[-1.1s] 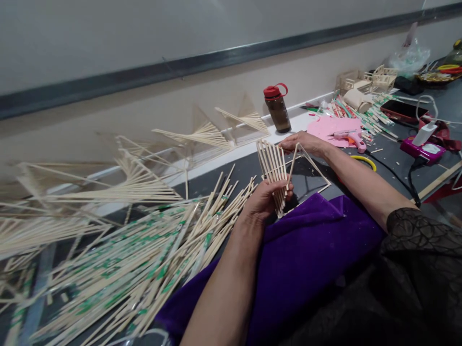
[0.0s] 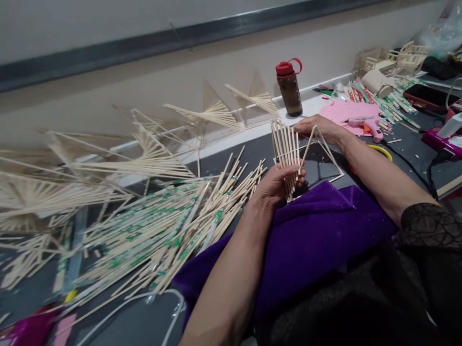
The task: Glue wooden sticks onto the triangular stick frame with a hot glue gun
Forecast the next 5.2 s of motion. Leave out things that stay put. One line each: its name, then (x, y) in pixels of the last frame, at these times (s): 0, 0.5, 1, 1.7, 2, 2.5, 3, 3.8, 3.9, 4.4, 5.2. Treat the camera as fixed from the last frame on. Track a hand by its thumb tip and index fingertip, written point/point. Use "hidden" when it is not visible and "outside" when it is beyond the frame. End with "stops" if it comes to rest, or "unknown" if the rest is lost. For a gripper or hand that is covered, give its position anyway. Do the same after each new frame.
left hand: (303, 167)/(303, 165) (306, 166)/(305, 163) (305, 165)/(307, 164) (305, 165)/(307, 161) (305, 158)/(306, 162) (304, 159)/(304, 162) (301, 154)/(298, 156) (305, 156)/(301, 157) stops
right hand: (293, 131)/(294, 137) (315, 106)/(320, 121) (293, 170)/(307, 172) (297, 168)/(310, 174) (297, 168)/(308, 174) (299, 169)/(310, 174) (301, 168)/(310, 172) (302, 160)/(310, 169) (302, 168)/(309, 170) (304, 168)/(309, 171) (304, 161)/(312, 172)

